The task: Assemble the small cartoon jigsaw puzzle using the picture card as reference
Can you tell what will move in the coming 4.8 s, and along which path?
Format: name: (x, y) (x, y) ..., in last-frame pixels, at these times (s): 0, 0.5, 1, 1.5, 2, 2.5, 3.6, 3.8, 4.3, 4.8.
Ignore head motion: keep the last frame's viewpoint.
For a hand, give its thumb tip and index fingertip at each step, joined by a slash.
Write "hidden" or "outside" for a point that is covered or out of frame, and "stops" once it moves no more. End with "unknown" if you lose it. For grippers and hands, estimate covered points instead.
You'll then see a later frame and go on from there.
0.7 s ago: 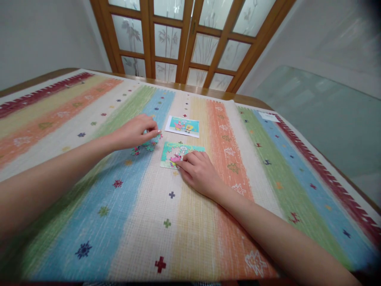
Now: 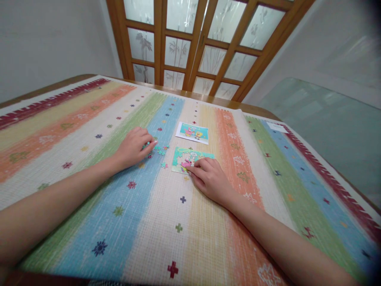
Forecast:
small turquoise and white jigsaw piece: hidden hidden hidden hidden (199, 160) (196, 161) (200, 152) (192, 156) (189, 158) (190, 160)
left hand: (156, 145)/(151, 148) (157, 144)/(157, 142) (166, 147)/(168, 145) (168, 149)/(167, 145) (165, 148)/(165, 144) (168, 147)/(168, 145) (192, 176)/(188, 170) (188, 179)/(193, 170) stops
right hand: (191, 173)/(186, 169) (191, 174)/(186, 169) (191, 174)/(185, 168) (192, 173)/(187, 169) (203, 163)/(197, 163) (200, 165)/(195, 165) (199, 151)/(204, 159) (194, 153)/(197, 159) (190, 156)/(193, 160) (191, 158)/(193, 159)

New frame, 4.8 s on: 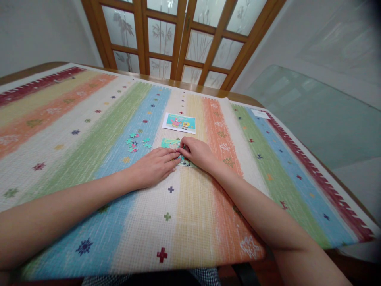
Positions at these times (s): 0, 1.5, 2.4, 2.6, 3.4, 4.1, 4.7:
small turquoise and pink jigsaw piece: hidden hidden hidden hidden (135, 146) (141, 144) (167, 151)
left hand: (175, 169)/(181, 162) (175, 168)/(180, 160) (160, 147)/(163, 146) (136, 140)/(138, 140) (134, 149)/(134, 144) (142, 144)/(138, 145) (167, 152)/(162, 152)
right hand: (179, 149)/(181, 149) (182, 146)/(183, 150) (186, 144)/(185, 148) (185, 144)/(185, 149) (185, 144)/(185, 149) (184, 145)/(184, 149) (174, 160)/(173, 159)

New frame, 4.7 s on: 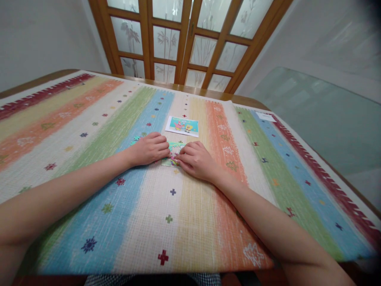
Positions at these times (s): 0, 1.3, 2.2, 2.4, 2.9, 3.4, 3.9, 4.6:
left hand: (170, 155)/(165, 155) (163, 159)/(165, 156) (162, 161)/(169, 154) (163, 162)/(170, 154) (161, 162)/(169, 154) (162, 162)/(169, 154) (162, 161)/(169, 155) (155, 145)/(155, 147)
right hand: (176, 162)/(176, 162) (169, 155)/(172, 154) (172, 154)/(172, 155) (172, 156)/(172, 157) (173, 157)/(172, 159) (173, 158)/(170, 157) (174, 159)/(174, 162) (174, 156)/(172, 156)

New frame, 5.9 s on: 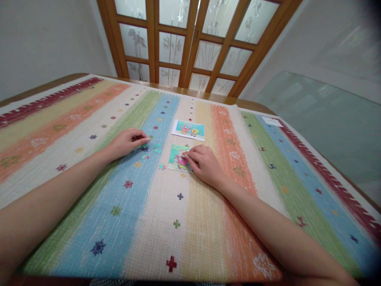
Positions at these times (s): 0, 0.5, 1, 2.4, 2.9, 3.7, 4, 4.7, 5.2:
small turquoise patterned jigsaw piece: hidden (139, 146) (139, 144) (180, 151) (181, 152) (181, 151) (183, 150) (182, 150) (181, 152)
left hand: (149, 140)/(146, 143) (139, 147)/(135, 143) (137, 147)/(138, 145) (175, 166)/(180, 155) stops
right hand: (187, 157)/(183, 157) (189, 156)/(185, 156) (190, 154)/(186, 155) (184, 154)/(181, 154) (184, 156)/(182, 155) (182, 153)/(183, 151) (184, 150)/(187, 152) (182, 149)/(186, 153) (186, 158)/(181, 154)

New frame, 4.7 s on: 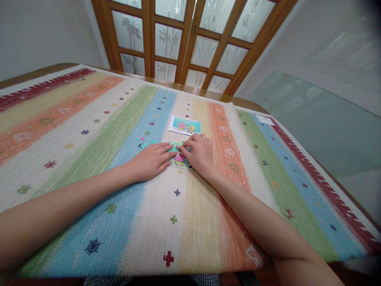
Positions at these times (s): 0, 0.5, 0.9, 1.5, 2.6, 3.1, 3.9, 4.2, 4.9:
small turquoise patterned jigsaw piece: (179, 147) (178, 148) (177, 150) (182, 145) (179, 149) (179, 149) (180, 149) (187, 141) (204, 151)
right hand: (179, 145)/(183, 150) (183, 155)/(178, 151) (184, 156)/(178, 151) (188, 149)/(182, 147) (180, 151)/(181, 149) (180, 151)/(181, 149) (179, 152)/(181, 151) (188, 144)/(187, 138) (205, 150)/(202, 149)

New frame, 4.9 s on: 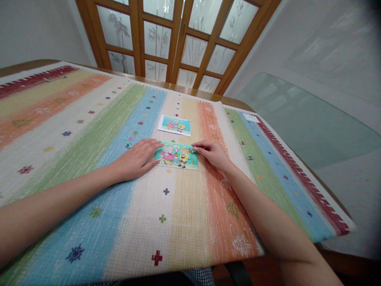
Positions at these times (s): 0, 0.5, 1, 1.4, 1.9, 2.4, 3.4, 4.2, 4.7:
small turquoise patterned jigsaw piece: (193, 149) (183, 146) (183, 148) (186, 145) (185, 151) (186, 152) (187, 151) (186, 150) (183, 148)
left hand: (159, 161)/(164, 147) (160, 161)/(164, 148) (159, 161)/(164, 148) (159, 161)/(164, 148) (159, 161)/(164, 148) (159, 160)/(164, 148) (183, 168)/(186, 154) stops
right hand: (194, 148)/(191, 147) (185, 148)/(180, 148) (185, 149)/(182, 150) (190, 147)/(185, 146) (191, 156)/(184, 154) (190, 158)/(186, 158) (190, 151)/(186, 153) (187, 152)/(187, 150) (185, 150)/(185, 148)

